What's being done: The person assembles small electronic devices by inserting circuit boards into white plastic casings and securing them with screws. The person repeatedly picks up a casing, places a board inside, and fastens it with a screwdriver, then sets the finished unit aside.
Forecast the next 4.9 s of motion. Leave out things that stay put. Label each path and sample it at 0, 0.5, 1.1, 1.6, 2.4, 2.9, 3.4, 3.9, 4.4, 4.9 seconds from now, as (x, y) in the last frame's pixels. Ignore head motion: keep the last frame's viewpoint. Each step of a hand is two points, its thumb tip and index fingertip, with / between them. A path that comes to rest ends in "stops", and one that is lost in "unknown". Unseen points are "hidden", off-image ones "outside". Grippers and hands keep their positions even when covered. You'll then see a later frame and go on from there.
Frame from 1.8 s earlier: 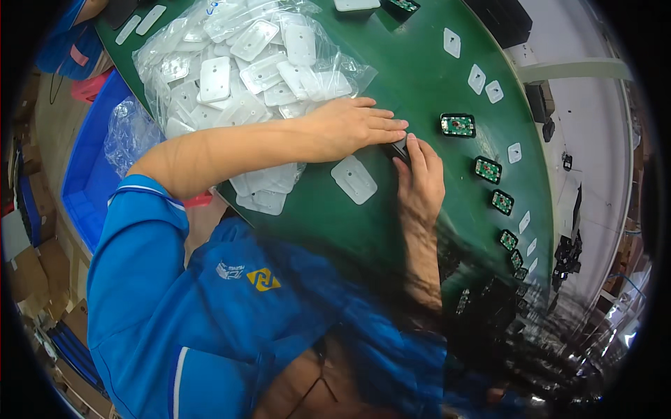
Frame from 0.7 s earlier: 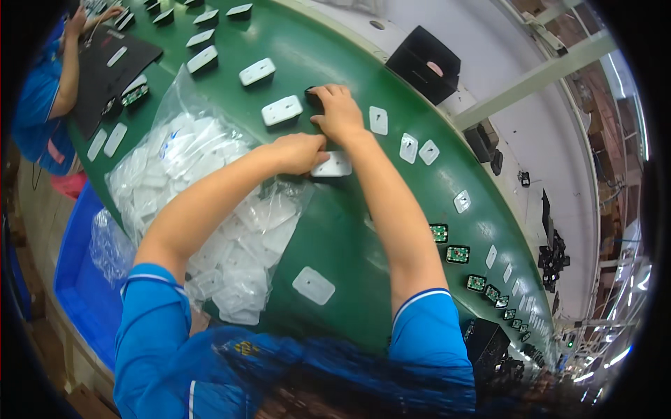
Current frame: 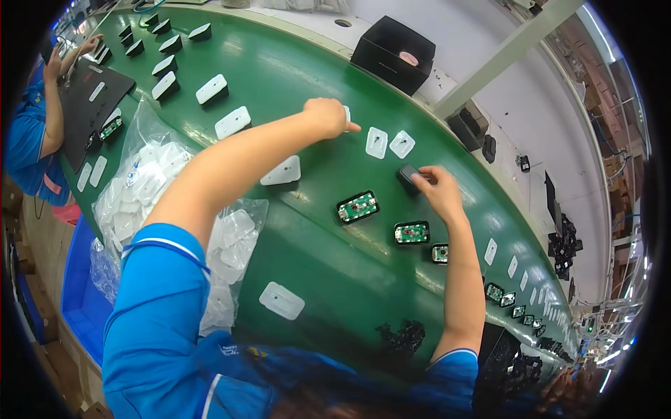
black casing with circuit board: (410, 179) (387, 125) (320, 102) (311, 106) (310, 107) (313, 89) (302, 87) (297, 83) stops
black casing with circuit board: (358, 207) (358, 207) (358, 207) (358, 207) (358, 207) (358, 207) (363, 177) (395, 179) (362, 148) (357, 150)
white plastic cover: (346, 115) (335, 114) (320, 112) hidden hidden (314, 87) (302, 82) (295, 78) stops
white plastic cover: (376, 142) (376, 142) (376, 142) (376, 142) (376, 142) (376, 142) (376, 142) (365, 129) (350, 154) (351, 148)
left hand: (358, 133)/(331, 117) (369, 131)/(346, 106) (318, 97)/(343, 86) (298, 104)/(329, 100) (308, 116)/(325, 99) (328, 84)/(318, 87) (317, 65)/(296, 57) (357, 146)/(350, 125) (331, 140)/(357, 135) (314, 145)/(347, 142)
right hand: (416, 179)/(422, 171) (403, 142)/(410, 125) (352, 116)/(353, 98) (338, 112)/(337, 97) (334, 107)/(333, 97) (360, 111)/(363, 97) (361, 189)/(369, 170) (394, 188)/(404, 172) (366, 156)/(372, 136) (359, 158)/(363, 140)

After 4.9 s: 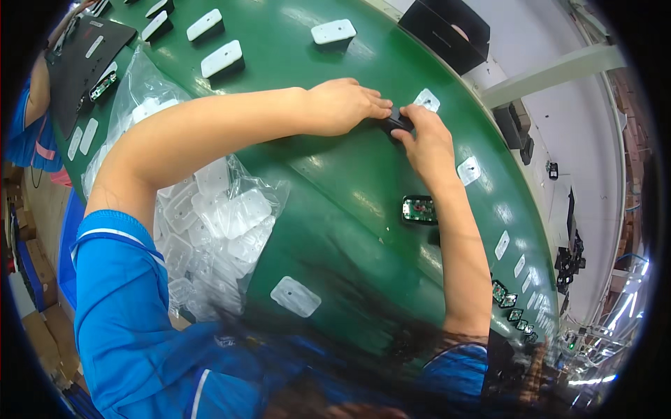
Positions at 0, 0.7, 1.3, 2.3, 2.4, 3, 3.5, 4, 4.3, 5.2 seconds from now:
black casing with circuit board: (396, 124) (396, 116) (351, 92) (359, 87) stops
black casing with circuit board: (419, 209) (419, 209) (429, 178) (447, 142) (438, 138) (423, 133) (432, 124) (423, 102) (445, 112) (454, 122)
black casing with circuit board: (458, 238) (458, 238) (458, 238) (458, 238) (458, 238) (458, 238) (458, 238) (458, 238) (456, 229) (506, 211)
white plastic cover: (398, 122) (402, 114) (355, 86) (362, 81) stops
white plastic cover: (427, 102) (427, 102) (427, 102) (423, 139) (421, 139) hidden hidden (423, 97) (446, 107) (454, 114)
white plastic cover: (469, 171) (469, 171) (469, 171) (469, 171) (469, 171) (469, 171) (469, 171) (469, 171) (469, 171) (481, 195)
left hand: (346, 110)/(384, 111) (382, 104)/(380, 90) (340, 75)/(314, 64) (400, 113)/(425, 98) (389, 115)/(419, 105) (371, 123)/(403, 114) (398, 118)/(404, 104) (400, 90)/(386, 87) (423, 93)/(415, 65) (441, 174)/(444, 155)
right hand: (396, 133)/(405, 112) (412, 104)/(417, 99) (406, 185)/(419, 164) (435, 146)/(445, 128) (426, 142)/(435, 123) (411, 138)/(415, 120) (419, 114)/(418, 107) (479, 175)/(483, 165) (423, 233)/(435, 209) (484, 202)/(496, 188)

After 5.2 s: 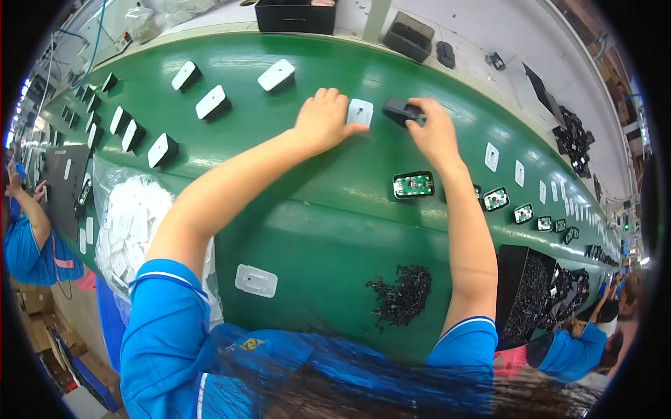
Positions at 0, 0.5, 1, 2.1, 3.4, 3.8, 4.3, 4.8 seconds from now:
black casing with circuit board: (402, 112) (372, 116) (361, 118) (352, 120) (352, 118) (355, 114) (350, 116) (356, 106)
white plastic cover: (360, 114) (352, 119) hidden hidden hidden (349, 125) (335, 116) (321, 108)
left hand: (353, 123)/(345, 106) (327, 118)/(349, 97) (323, 121)/(350, 108) (328, 130)/(346, 110) (312, 125)/(343, 107) (322, 123)/(346, 103) (316, 126)/(342, 106) (343, 118)/(339, 102)
right hand: (410, 123)/(414, 103) (387, 126)/(385, 104) (375, 124)/(366, 102) (367, 123)/(357, 108) (367, 122)/(357, 105) (370, 118)/(361, 102) (366, 119)/(356, 104) (358, 105)/(349, 89)

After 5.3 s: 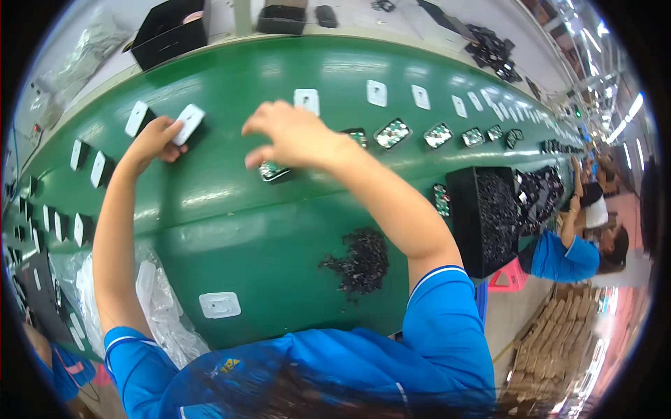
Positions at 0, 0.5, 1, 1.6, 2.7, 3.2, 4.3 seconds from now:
black casing with circuit board: (275, 169) (252, 199) (266, 267) (271, 272) (269, 126) (262, 130) (255, 96)
white plastic cover: (188, 124) (174, 126) (175, 127) (175, 127) (175, 127) (175, 127) hidden
white plastic cover: (306, 102) (306, 102) (306, 102) (309, 92) (257, 142) hidden (254, 95)
left hand: (182, 121)/(180, 133) (165, 113)/(148, 109) (284, 112)/(258, 101) (318, 100)/(287, 85) (229, 147)/(251, 117) (223, 157)/(251, 128) (239, 92)/(225, 109)
right hand: (253, 166)/(250, 133) (257, 216)/(258, 185) (281, 276)/(264, 251) (290, 277)/(272, 259) (277, 130)/(272, 110) (272, 135)/(264, 119) (396, 212)/(400, 193)

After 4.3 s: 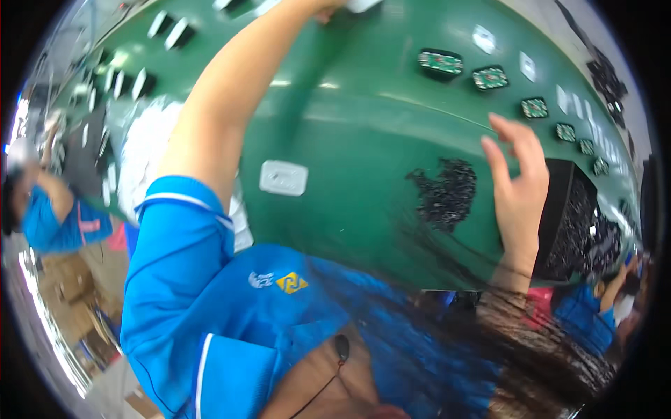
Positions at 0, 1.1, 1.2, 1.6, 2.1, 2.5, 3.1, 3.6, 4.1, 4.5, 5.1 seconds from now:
black casing with circuit board: (440, 63) (440, 63) (440, 63) (440, 63) (440, 63) (440, 63) (440, 63) (440, 63) (440, 63) (440, 63) (404, 45)
white plastic cover: (283, 177) (308, 198) (321, 200) (379, 214) (364, 221) (356, 231) (363, 226) (359, 228) (359, 236) (357, 218) (330, 177)
small black button: hidden hidden hidden (385, 214) (373, 218) (365, 229) (368, 226) (359, 228) (358, 220) (358, 213) (333, 168)
left hand: outside/(329, 10) (307, 201)/(318, 187) (322, 199)/(333, 187) (364, 206)/(374, 194) (355, 210)/(358, 202) (348, 228)/(359, 219) (355, 239)/(361, 224) (350, 236)/(352, 225) (351, 239)/(351, 231) (338, 211)/(346, 198) (330, 158)/(328, 144)
right hand: (488, 142)/(497, 123) (430, 166)/(436, 167) (426, 166)/(434, 168) (391, 213)/(406, 199) (378, 222)/(383, 219) (371, 231)/(375, 226) (374, 235)/(380, 234) (360, 232)/(369, 234) (365, 236)/(375, 223) (364, 216)/(375, 208) (403, 53)/(403, 27)

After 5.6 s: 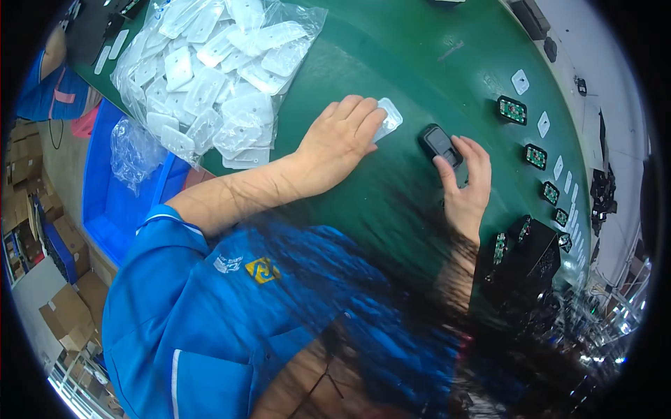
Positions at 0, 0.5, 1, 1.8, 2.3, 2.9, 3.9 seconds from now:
black casing with circuit board: (440, 147) (392, 123) (375, 120) (389, 126) (427, 52) (417, 18) (417, 18)
white plastic cover: (385, 118) (355, 124) hidden hidden (429, 51) (417, 16) (417, 16)
left hand: (368, 147)/(384, 114) (342, 125)/(377, 100) (328, 134)/(366, 115) (364, 140)/(378, 110) (415, 40)/(403, 35) outside (249, 61)/(258, 26)
right hand: (444, 159)/(459, 139) (408, 148)/(410, 120) (395, 142)/(388, 117) (400, 135)/(396, 112) (472, 82)/(469, 73) (474, 181)/(484, 183) (449, 176)/(459, 159)

